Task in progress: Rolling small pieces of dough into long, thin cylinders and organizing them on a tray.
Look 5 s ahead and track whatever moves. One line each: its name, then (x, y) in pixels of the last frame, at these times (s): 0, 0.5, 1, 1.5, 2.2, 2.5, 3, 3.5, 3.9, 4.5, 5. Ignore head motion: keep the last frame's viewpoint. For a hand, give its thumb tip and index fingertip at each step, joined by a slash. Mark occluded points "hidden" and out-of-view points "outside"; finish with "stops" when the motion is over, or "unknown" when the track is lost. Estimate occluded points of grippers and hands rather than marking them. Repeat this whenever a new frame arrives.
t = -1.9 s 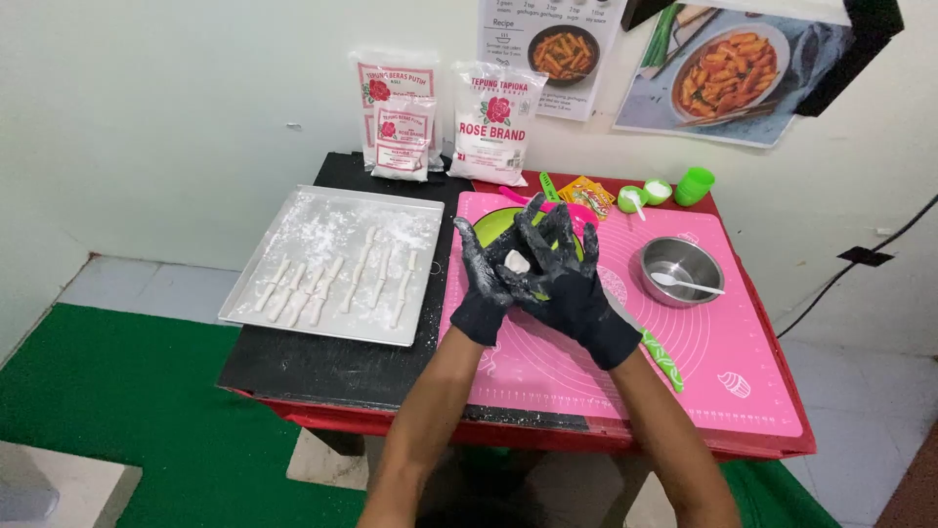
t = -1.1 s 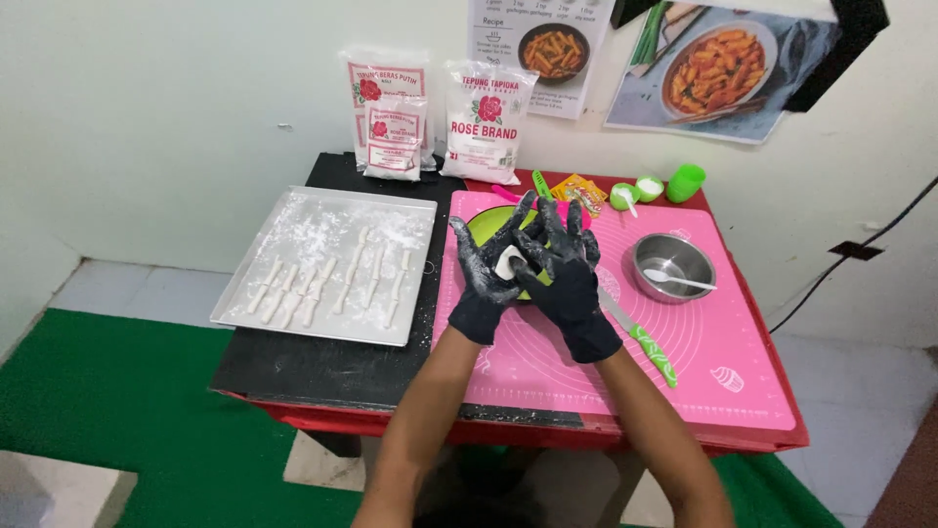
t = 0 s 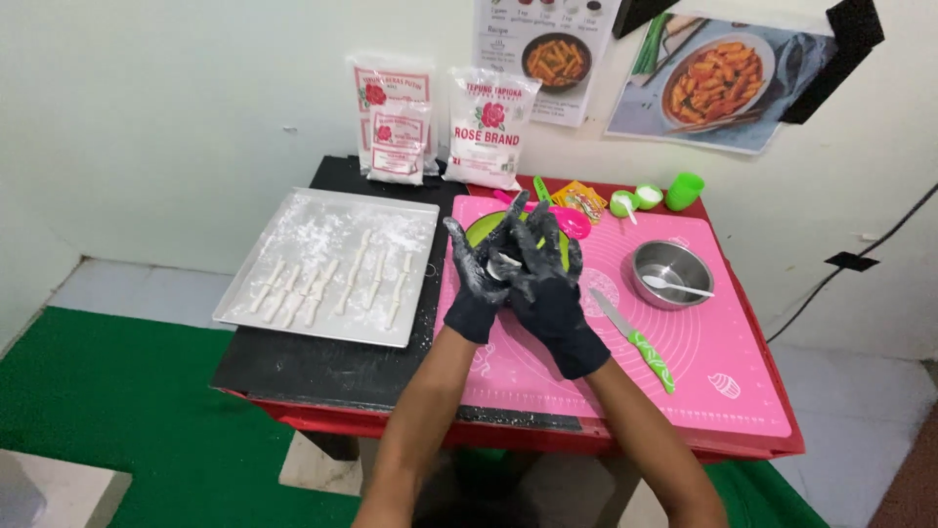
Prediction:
left hand: (440, 204)/(530, 193) (427, 219)/(515, 186) (427, 224)/(494, 191) (432, 215)/(508, 189) (464, 214)/(540, 214) (453, 219)/(531, 208) (464, 211)/(553, 207) (456, 216)/(540, 198) (439, 225)/(521, 194) (442, 221)/(526, 195) (445, 219)/(530, 194)
right hand: (502, 272)/(493, 250) (519, 284)/(498, 244) (511, 263)/(521, 249) (505, 264)/(497, 244) (508, 267)/(498, 244) (506, 274)/(512, 252) (516, 278)/(531, 266) (532, 247)/(553, 211) (522, 264)/(510, 249) (526, 266)/(524, 243) (527, 254)/(533, 239)

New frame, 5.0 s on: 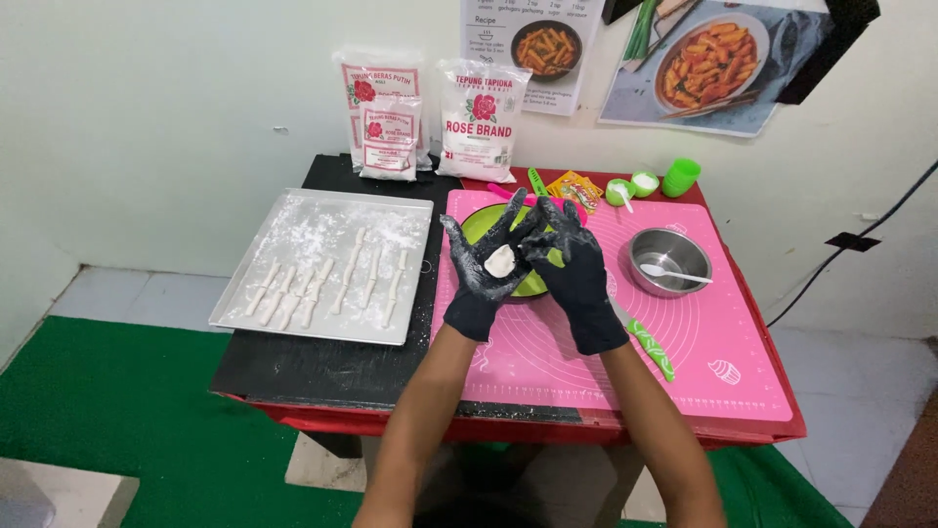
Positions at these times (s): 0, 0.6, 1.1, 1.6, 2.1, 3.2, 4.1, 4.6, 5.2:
small white dough piece: (500, 261) (490, 258) (508, 266) (499, 266) (507, 271) (513, 274) (496, 267) (510, 263) (507, 258)
left hand: (439, 215)/(525, 187) (429, 221)/(506, 189) (456, 211)/(536, 197) (445, 218)/(519, 195) (461, 217)/(536, 212) (468, 213)/(552, 209) (439, 197)/(521, 190) (445, 213)/(524, 195) (450, 206)/(534, 185)
right hand: (524, 248)/(529, 232) (506, 276)/(488, 254) (508, 257)/(531, 200) (509, 267)/(503, 245) (521, 264)/(501, 243) (509, 270)/(533, 253) (477, 273)/(498, 237) (493, 253)/(513, 219) (497, 232)/(530, 208)

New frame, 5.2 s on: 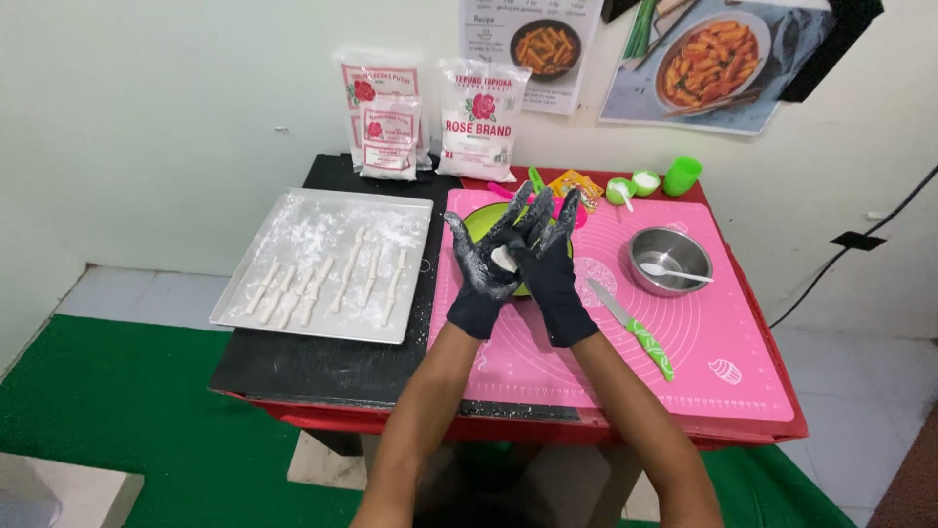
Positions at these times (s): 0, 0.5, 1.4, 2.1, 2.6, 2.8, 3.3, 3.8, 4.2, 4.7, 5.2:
small white dough piece: (504, 258) (495, 258) (507, 263) (499, 256) (491, 248) (493, 251) (482, 254) (476, 252) (465, 247) (468, 246) (481, 254)
left hand: (446, 205)/(529, 185) (434, 208)/(528, 187) (473, 209)/(541, 218) (455, 211)/(527, 205) (432, 213)/(503, 189) (433, 212)/(504, 189) (424, 211)/(497, 185) (421, 220)/(486, 186) (409, 224)/(475, 186) (414, 225)/(476, 188) (429, 207)/(501, 194)
right hand: (495, 232)/(528, 208) (515, 248)/(509, 211) (491, 249)/(510, 220) (502, 249)/(522, 194) (491, 239)/(512, 222) (500, 245)/(512, 237) (490, 264)/(488, 240) (493, 247)/(497, 216) (504, 302)/(509, 271) (522, 320)/(525, 307) (495, 260)/(505, 251)

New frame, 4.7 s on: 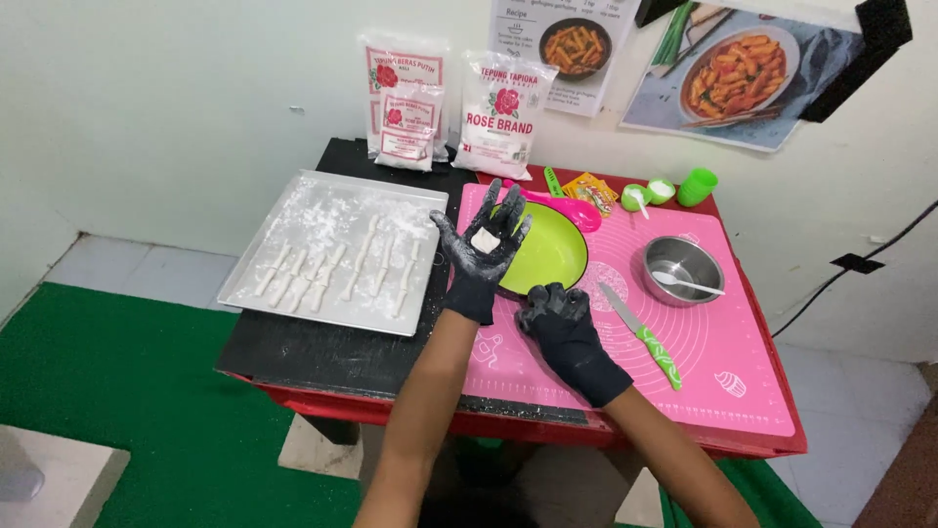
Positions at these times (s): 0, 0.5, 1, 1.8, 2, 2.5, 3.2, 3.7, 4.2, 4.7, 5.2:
small white dough piece: (485, 241) (499, 249) (507, 252) (500, 251) (513, 256) (511, 252) (507, 248) (497, 250) (511, 248) (500, 248) (497, 245)
left hand: (432, 215)/(497, 182) (453, 198)/(525, 190) (455, 202)/(536, 190) (454, 201)/(535, 187) (471, 208)/(545, 203) (465, 206)/(542, 204) (448, 205)/(524, 184) (447, 201)/(517, 186) (453, 200)/(531, 187) (439, 208)/(510, 186) (451, 199)/(519, 186)
right hand: (531, 318)/(534, 305) (510, 256)/(520, 248) (519, 249)/(521, 226) (504, 255)/(508, 213) (517, 249)/(505, 220) (506, 255)/(509, 229) (519, 240)/(521, 216) (503, 255)/(502, 224) (509, 261)/(500, 225) (508, 249)/(518, 233) (496, 241)/(507, 209)

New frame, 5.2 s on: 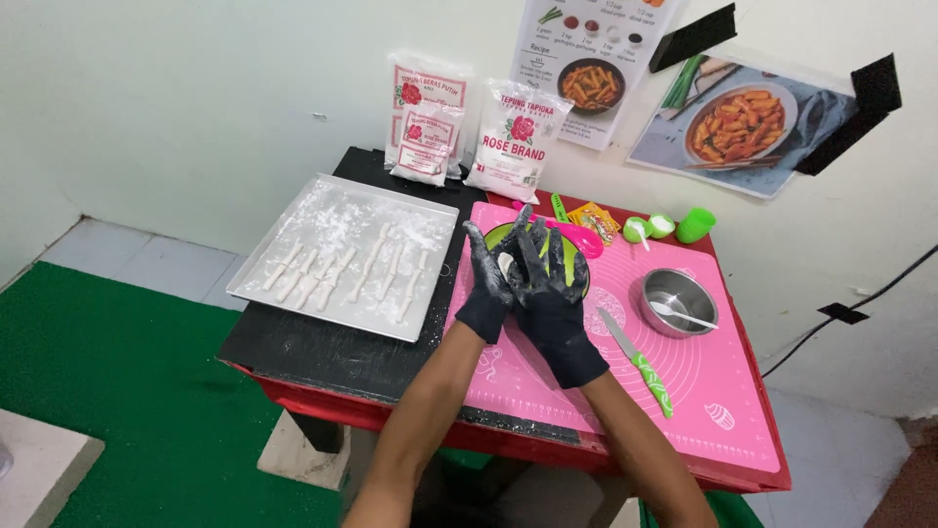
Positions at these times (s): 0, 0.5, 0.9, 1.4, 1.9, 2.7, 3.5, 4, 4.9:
small white dough piece: (507, 265) (509, 273) (519, 282) (526, 289) (529, 291) (530, 289) (529, 290) (523, 280) (516, 280)
left hand: (467, 218)/(532, 212) (467, 221)/(538, 217) (484, 224)/(560, 232) (495, 228)/(567, 245) (503, 222)/(578, 237) (506, 222)/(580, 243) (504, 214)/(581, 235) (485, 222)/(561, 227) (482, 213)/(560, 218)
right hand: (506, 262)/(520, 232) (508, 272)/(518, 237) (526, 282)/(515, 259) (519, 275)/(542, 256) (541, 276)/(551, 268) (535, 279)/(534, 259) (520, 278)/(548, 268) (537, 268)/(529, 239) (522, 294)/(533, 276)

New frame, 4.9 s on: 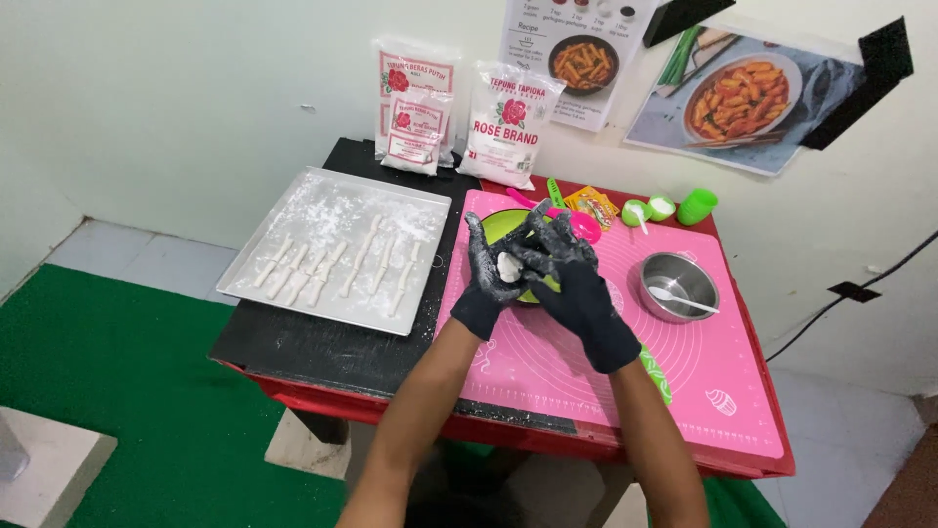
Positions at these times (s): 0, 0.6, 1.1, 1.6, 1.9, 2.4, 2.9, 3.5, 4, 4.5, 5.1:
small white dough piece: (509, 267) (507, 270) (516, 271) (491, 252) (488, 251) (497, 254) (509, 256) (517, 269) stops
left hand: (470, 198)/(551, 200) (471, 202)/(546, 211) (496, 205)/(567, 223) (449, 216)/(510, 196) (446, 218)/(508, 194) (456, 217)/(516, 195) (471, 200)/(542, 201) (470, 203)/(561, 205) (479, 212)/(541, 211) (471, 210)/(546, 205) (466, 199)/(546, 199)
right hand: (517, 281)/(528, 262) (510, 286)/(504, 252) (507, 267)/(528, 250) (521, 309)/(535, 282) (518, 327)/(531, 323) (527, 295)/(538, 284) (507, 285)/(517, 284) (521, 260)/(526, 250) (515, 262)/(529, 245) (511, 270)/(519, 245) (499, 279)/(513, 264)

